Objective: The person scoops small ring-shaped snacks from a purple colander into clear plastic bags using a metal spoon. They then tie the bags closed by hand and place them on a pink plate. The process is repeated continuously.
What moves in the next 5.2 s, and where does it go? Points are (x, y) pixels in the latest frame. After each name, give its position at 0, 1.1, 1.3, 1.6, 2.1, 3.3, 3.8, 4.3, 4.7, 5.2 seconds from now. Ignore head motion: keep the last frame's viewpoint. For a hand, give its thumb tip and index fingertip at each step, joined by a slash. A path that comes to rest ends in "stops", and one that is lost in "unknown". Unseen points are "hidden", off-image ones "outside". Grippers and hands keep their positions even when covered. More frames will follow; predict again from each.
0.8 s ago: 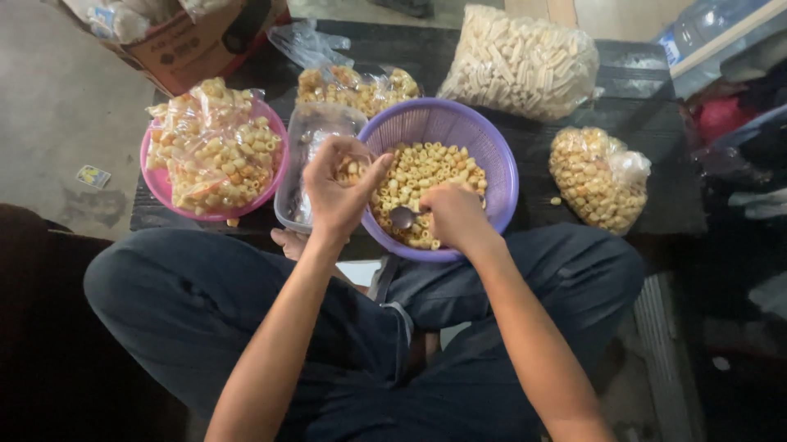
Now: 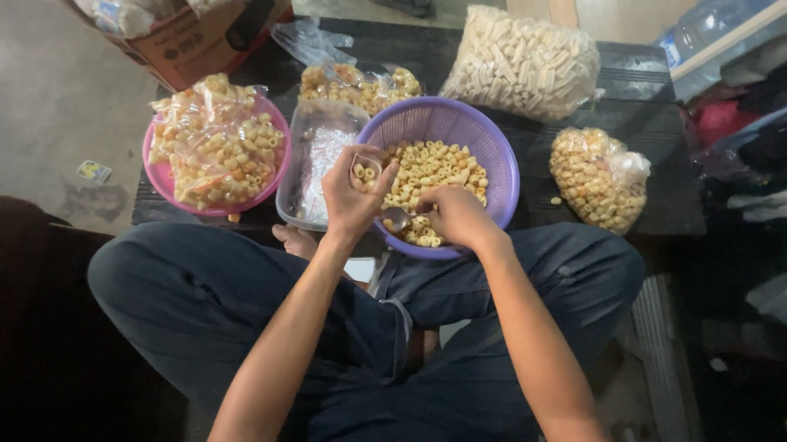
metal spoon: (408, 217) (418, 217) (413, 215) (421, 211) (432, 195) (436, 179) (430, 185) (429, 209) (414, 218) (411, 216)
small clear plastic snack bag: (365, 172) (360, 180) (358, 180) (357, 181) (365, 182) (361, 170) (354, 169) (347, 165) (346, 170) (349, 175)
left hand: (397, 162)/(378, 149) (391, 170)/(374, 164) (386, 168)/(370, 163) (386, 167)/(369, 161) (394, 175)/(377, 164) (394, 160)/(374, 150) (383, 153)/(367, 150) (380, 148)/(359, 144) (379, 157)/(356, 143) (377, 154)/(358, 145)
right hand: (431, 214)/(418, 215) (438, 221)/(426, 217) (436, 220)/(422, 217) (436, 210)/(425, 213) (449, 197)/(438, 197) (461, 185)/(448, 187) (455, 191)/(441, 190) (454, 213)/(442, 210) (436, 222)/(421, 219) (431, 218)/(420, 218)

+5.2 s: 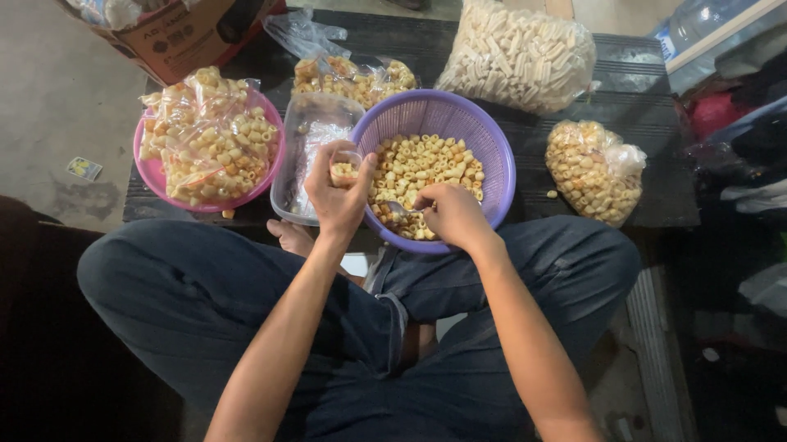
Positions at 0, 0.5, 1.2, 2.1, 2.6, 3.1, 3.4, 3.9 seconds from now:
metal spoon: (407, 211) (431, 180) (434, 163) hidden hidden (418, 206) (418, 206) hidden
small clear plastic snack bag: (344, 169) (361, 174) (380, 171) (409, 177) (415, 180) (411, 161) (401, 163) (402, 186)
left hand: (373, 148)/(353, 139) (391, 164)/(372, 151) (408, 167)/(387, 135) (420, 190)/(414, 153) (437, 193)/(431, 152) (439, 183)/(431, 151) (412, 176)/(412, 150) (412, 180)/(413, 168)
right hand: (427, 213)/(416, 213) (457, 187)/(443, 183) (459, 167)/(445, 167) (417, 184)/(416, 163) (420, 190)/(418, 167) (437, 161)/(426, 159) (422, 162)/(417, 163) (423, 184)/(417, 174)

